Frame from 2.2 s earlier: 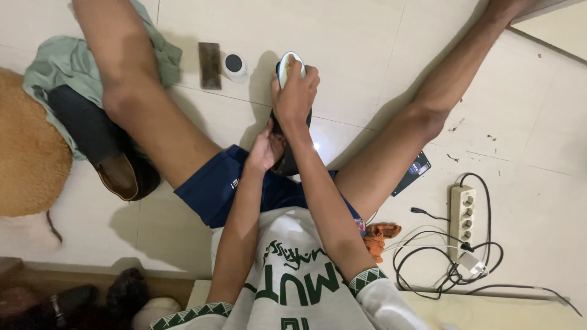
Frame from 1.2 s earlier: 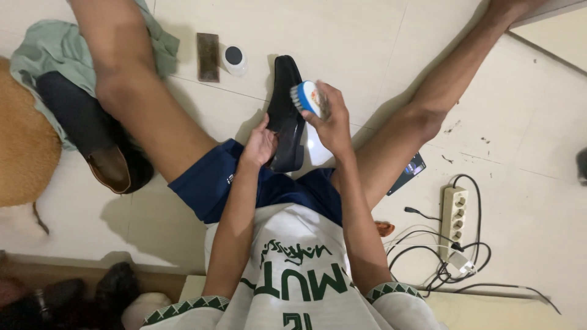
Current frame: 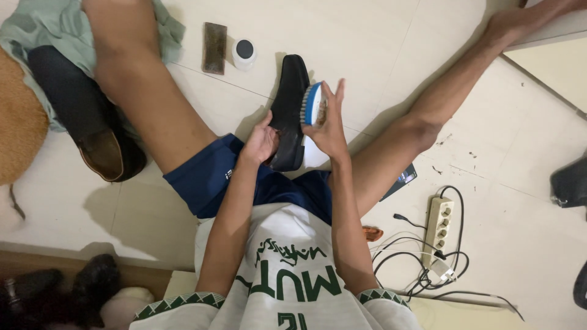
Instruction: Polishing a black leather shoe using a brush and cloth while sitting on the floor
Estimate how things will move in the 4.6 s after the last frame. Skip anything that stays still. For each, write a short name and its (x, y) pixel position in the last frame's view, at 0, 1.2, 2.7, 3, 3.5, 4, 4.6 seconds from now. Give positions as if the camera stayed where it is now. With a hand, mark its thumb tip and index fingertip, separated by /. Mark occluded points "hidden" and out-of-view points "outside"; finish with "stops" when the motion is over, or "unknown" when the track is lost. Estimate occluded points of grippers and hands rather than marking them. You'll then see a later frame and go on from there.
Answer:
blue and white shoe brush: (314, 105) (307, 109) (309, 135) (311, 98) (308, 135) (306, 109) (293, 147)
right hand: (302, 128)/(323, 81) (294, 118)/(304, 89) (295, 142)/(307, 117) (297, 108)/(306, 80) (293, 143)/(308, 120) (291, 114)/(304, 89) (279, 153)/(289, 131)

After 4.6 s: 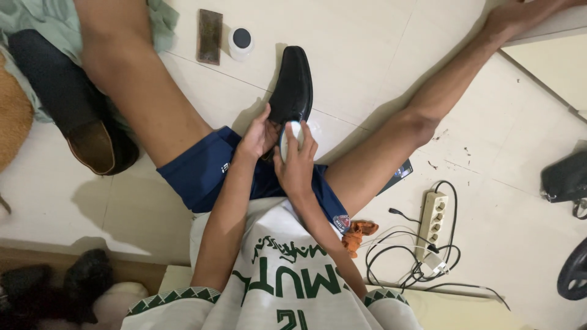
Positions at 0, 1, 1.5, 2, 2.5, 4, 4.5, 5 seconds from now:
black leather shoe: (291, 103) (291, 101) (292, 94) (279, 98) (277, 86) (282, 70) stops
blue and white shoe brush: (292, 141) (304, 150) (317, 110) (297, 152) (297, 116) (291, 139) (299, 118) (298, 133)
left hand: (268, 102)/(285, 107) (268, 103)/(285, 112) (277, 101)/(293, 106) (269, 121)/(271, 122) (274, 109)/(276, 109) (276, 88)/(280, 88) (272, 91)/(277, 91) (271, 92)/(276, 92)
right hand: (278, 147)/(288, 124) (291, 155)/(311, 135) (303, 114)/(321, 92) (282, 160)/(298, 137) (282, 121)/(295, 98) (279, 147)/(284, 127) (284, 123)/(296, 103) (285, 140)/(292, 120)

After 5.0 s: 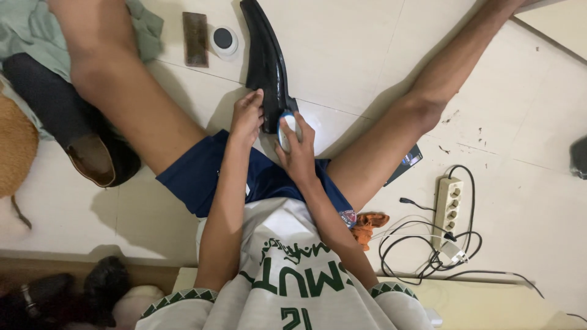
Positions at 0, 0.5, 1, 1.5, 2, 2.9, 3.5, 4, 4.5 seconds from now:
black leather shoe: (268, 68) (267, 65) (266, 63) (266, 66) (265, 63) (260, 58) (270, 82) (272, 80) (265, 81)
blue and white shoe brush: (289, 131) (282, 118) (274, 101) (282, 137) (270, 96) (277, 63) (297, 118) (299, 74) (284, 102)
left hand: (262, 91)/(267, 90) (247, 86)/(259, 94) (243, 88)/(260, 91) (239, 86)/(262, 89) (241, 88)/(267, 94) (232, 86)/(267, 99) (243, 94)/(271, 103) (238, 81)/(276, 85) (246, 87)/(269, 87)
right hand: (277, 140)/(281, 119) (269, 124)/(274, 102) (262, 109)/(264, 85) (273, 144)/(276, 125) (256, 101)/(261, 80) (264, 74)/(268, 43) (296, 115)/(312, 92) (289, 80)/(303, 50) (273, 109)/(281, 85)

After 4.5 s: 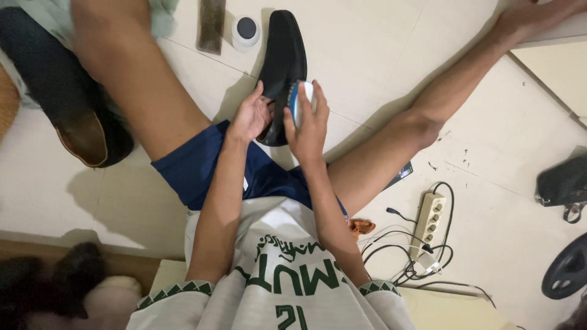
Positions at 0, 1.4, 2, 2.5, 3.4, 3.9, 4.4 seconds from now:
blue and white shoe brush: (301, 103) (298, 60) (296, 62) (290, 75) (283, 131) (293, 85) (276, 144)
left hand: (261, 82)/(283, 85) (265, 86)/(277, 97) (262, 85)/(274, 95) (256, 83)/(277, 95) (261, 79)/(279, 92) (261, 86)/(267, 101) (261, 81)/(282, 88)
right hand: (288, 108)/(301, 85) (284, 65)/(293, 38) (285, 69)/(293, 40) (276, 81)/(282, 53) (269, 135)/(283, 117) (279, 84)/(294, 63) (259, 148)/(270, 128)

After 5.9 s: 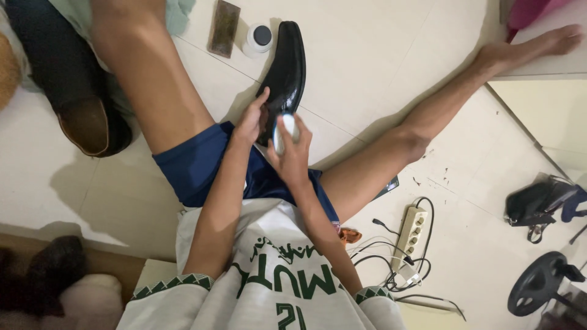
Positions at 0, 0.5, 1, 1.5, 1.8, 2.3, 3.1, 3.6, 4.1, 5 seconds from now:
blue and white shoe brush: (285, 134) (286, 126) (279, 145) (290, 109) (283, 130) (281, 128) (280, 140) (287, 136) (280, 134) (309, 133)
left hand: (276, 76)/(282, 95) (264, 94)/(275, 102) (268, 86)/(282, 99) (273, 75)/(283, 91) (267, 88)/(277, 91) (269, 87)/(285, 96) (268, 84)/(276, 99) (270, 86)/(285, 94) (268, 86)/(284, 96) (272, 114)/(278, 137)
right hand: (271, 140)/(278, 118) (274, 134)/(278, 112) (267, 154)/(271, 132) (278, 116)/(287, 92) (268, 136)/(277, 114) (267, 138)/(273, 114) (268, 151)/(271, 127) (273, 142)/(284, 121) (267, 139)/(274, 119) (305, 132)/(326, 114)

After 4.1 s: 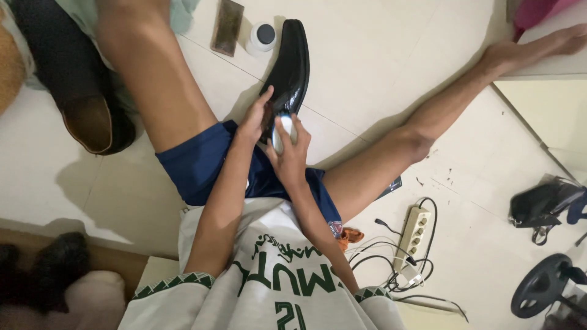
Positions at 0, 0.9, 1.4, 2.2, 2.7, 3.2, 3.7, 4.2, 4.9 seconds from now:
black leather shoe: (288, 80) (297, 83) (319, 89) (314, 93) (310, 99) (314, 97) (310, 102) (314, 99) (309, 102)
blue and white shoe brush: (283, 133) (312, 132) (329, 158) (327, 155) (335, 110) (326, 164) (337, 106) (331, 155) (347, 121)
left hand: (272, 85)/(287, 95) (275, 113)/(282, 137) (303, 114)/(328, 121) (288, 121)/(322, 127) (282, 126)/(311, 130) (277, 124)/(322, 130) (280, 127)/(324, 135) (279, 124)/(323, 132) (270, 128)/(308, 131)
right hand: (270, 138)/(277, 118) (308, 131)/(330, 113) (312, 159)/(340, 140) (308, 159)/(327, 133) (322, 118)/(338, 90) (308, 168)/(327, 143) (322, 112)/(337, 83) (310, 163)/(328, 133) (330, 126)/(353, 96)

